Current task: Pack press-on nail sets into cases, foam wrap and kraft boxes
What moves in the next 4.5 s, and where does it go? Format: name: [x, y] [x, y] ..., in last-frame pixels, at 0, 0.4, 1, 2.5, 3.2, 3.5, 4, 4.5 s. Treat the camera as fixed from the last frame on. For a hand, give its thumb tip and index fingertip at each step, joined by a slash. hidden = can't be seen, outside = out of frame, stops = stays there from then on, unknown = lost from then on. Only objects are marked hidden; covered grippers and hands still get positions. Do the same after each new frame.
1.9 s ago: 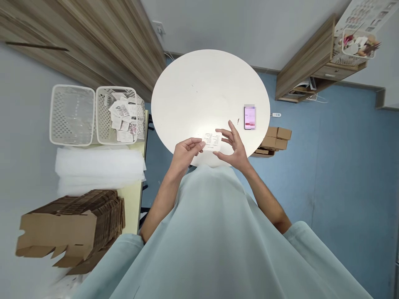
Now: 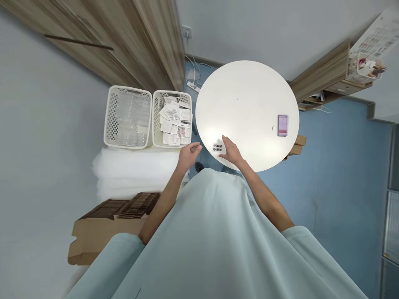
clear plastic hinged case: hidden hidden hidden [229, 137] [254, 144] [254, 148] [251, 151] [251, 156]
left hand: [203, 147]/[201, 145] [143, 140]/[140, 134] [147, 132]/[134, 130] [223, 140]/[219, 137] [259, 140]/[252, 141] [252, 144]/[252, 144] [255, 156]/[244, 137] [256, 162]/[245, 143]
right hand: [219, 156]/[221, 136] [208, 151]/[211, 130] [204, 155]/[208, 133] [237, 144]/[235, 127] [254, 148]/[252, 146] [257, 161]/[257, 152] [253, 163]/[255, 154] [254, 168]/[256, 159]

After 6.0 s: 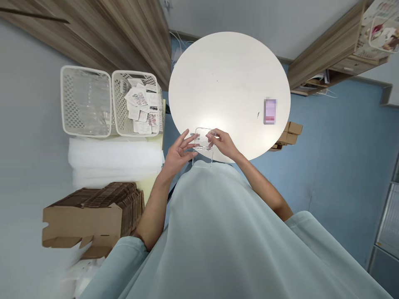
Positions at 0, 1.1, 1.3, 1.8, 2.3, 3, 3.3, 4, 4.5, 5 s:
white card of dark press-on nails: [195, 137] [196, 137] [205, 135] [236, 132] [244, 151] [242, 155] [234, 159] [210, 155] [205, 146] [203, 141]
clear plastic hinged case: [203, 145] [155, 153] [170, 150] [220, 143] [238, 147] [240, 147] [235, 150] [210, 152] [205, 146] [203, 140]
left hand: [199, 153]/[189, 128] [153, 159]/[145, 145] [168, 155]/[160, 140] [215, 147]/[205, 132] [231, 151]/[221, 135] [233, 151]/[223, 136] [225, 154]/[219, 139] [201, 146]/[199, 134] [196, 140]/[197, 127] [195, 136]/[192, 123]
right hand: [206, 134]/[208, 138] [202, 138]/[202, 133] [210, 136]/[210, 133] [242, 136]/[243, 132] [247, 150]/[245, 146] [246, 151]/[243, 150] [246, 132]/[242, 139] [222, 143]/[221, 140] [212, 159]/[216, 147] [207, 152]/[210, 147]

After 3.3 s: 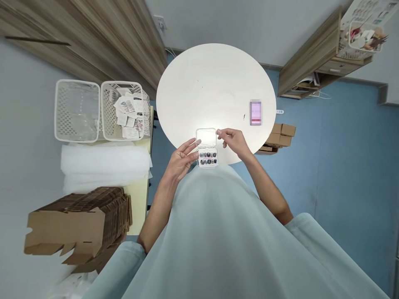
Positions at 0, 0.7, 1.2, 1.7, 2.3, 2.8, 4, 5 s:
white card of dark press-on nails: [208, 158] [182, 153] [177, 145] [177, 141] [174, 137] [180, 140] stops
clear plastic hinged case: [207, 149] [183, 150] [178, 145] [178, 140] [175, 136] [180, 140] stops
white foam wrap sheet: [106, 161] [106, 161] [106, 161] [106, 161] [106, 161] [106, 161] [103, 165] [77, 168]
left hand: [199, 153]/[196, 139] [174, 146]/[176, 135] [167, 139]/[172, 128] [166, 135]/[168, 124] [166, 140]/[168, 137] [175, 144]/[175, 141] [115, 165]/[108, 163] [58, 176]/[41, 170]
right hand: [216, 130]/[218, 138] [185, 140]/[190, 138] [179, 156]/[186, 146] [177, 151]/[186, 147] [173, 145]/[182, 142] [182, 146]/[185, 144] [126, 162]/[129, 160] [75, 173]/[83, 173]

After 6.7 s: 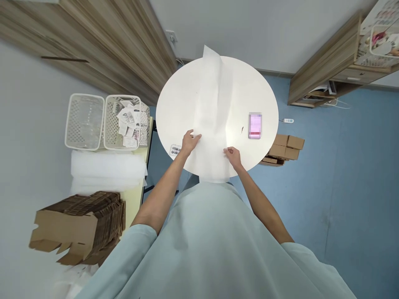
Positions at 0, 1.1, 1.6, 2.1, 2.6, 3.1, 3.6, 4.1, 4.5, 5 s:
white card of dark press-on nails: [176, 150] [176, 152] [179, 152] [209, 159] [211, 158] hidden hidden hidden hidden hidden
clear plastic hinged case: [176, 150] [176, 152] [179, 152] [209, 159] [211, 158] hidden hidden hidden hidden hidden
left hand: [201, 136]/[194, 130] [179, 159]/[179, 147] [176, 157]/[179, 147] [205, 165]/[209, 152] [206, 165]/[212, 154] [204, 157]/[204, 158] [200, 158]/[202, 158] [199, 156]/[200, 157] [198, 156]/[200, 153] [206, 173]/[210, 159]
right hand: [224, 148]/[226, 151] [228, 144]/[229, 146] [229, 157]/[232, 157] [228, 166]/[230, 165] [223, 168]/[223, 169] [204, 166]/[204, 168] [210, 163]/[211, 165] [210, 160]/[212, 161] stops

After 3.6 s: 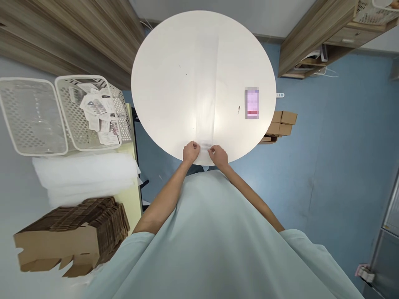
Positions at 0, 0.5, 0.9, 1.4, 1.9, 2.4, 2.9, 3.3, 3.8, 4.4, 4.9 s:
white foam wrap sheet: [206, 96] [207, 97] [206, 98] [207, 99] [198, 98] [195, 97] [196, 95] [196, 94] [198, 111] [194, 105] [192, 104]
left hand: [197, 146]/[198, 146] [196, 144]/[196, 145] [195, 144]/[196, 140] [206, 161]/[208, 146] [200, 156]/[207, 146] [204, 150]/[198, 138] [197, 138]/[190, 132] [198, 136]/[202, 129] [202, 158]/[200, 145] [195, 140]/[198, 143] [196, 141]/[200, 131]
right hand: [209, 150]/[209, 151] [208, 147]/[209, 147] [207, 146]/[208, 148] [207, 144]/[210, 149] [216, 149]/[207, 143] [209, 142]/[208, 140] [208, 136]/[210, 135] [207, 140]/[202, 132] [207, 154]/[204, 145] [206, 136]/[209, 134] [204, 138]/[199, 131]

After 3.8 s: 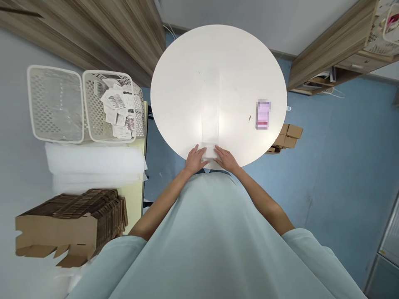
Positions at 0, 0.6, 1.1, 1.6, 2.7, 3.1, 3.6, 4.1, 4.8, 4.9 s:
white foam wrap sheet: [211, 116] [208, 110] [206, 109] [207, 127] [208, 122] [204, 133] [201, 127] [204, 131] [205, 142] [206, 142]
left hand: [209, 161]/[208, 148] [205, 143]/[206, 146] [206, 144]/[210, 135] [207, 163]/[209, 151] [204, 147]/[207, 136] [208, 159]/[203, 147] [201, 146]/[200, 148] [201, 151]/[204, 140] [206, 152]/[201, 153] [204, 150]/[199, 152]
right hand: [214, 158]/[213, 149] [216, 140]/[218, 138] [213, 142]/[209, 135] [212, 162]/[209, 152] [210, 150]/[208, 137] [210, 159]/[208, 149] [207, 142]/[210, 134] [209, 149]/[204, 138] [209, 149]/[210, 146] [208, 147]/[210, 142]

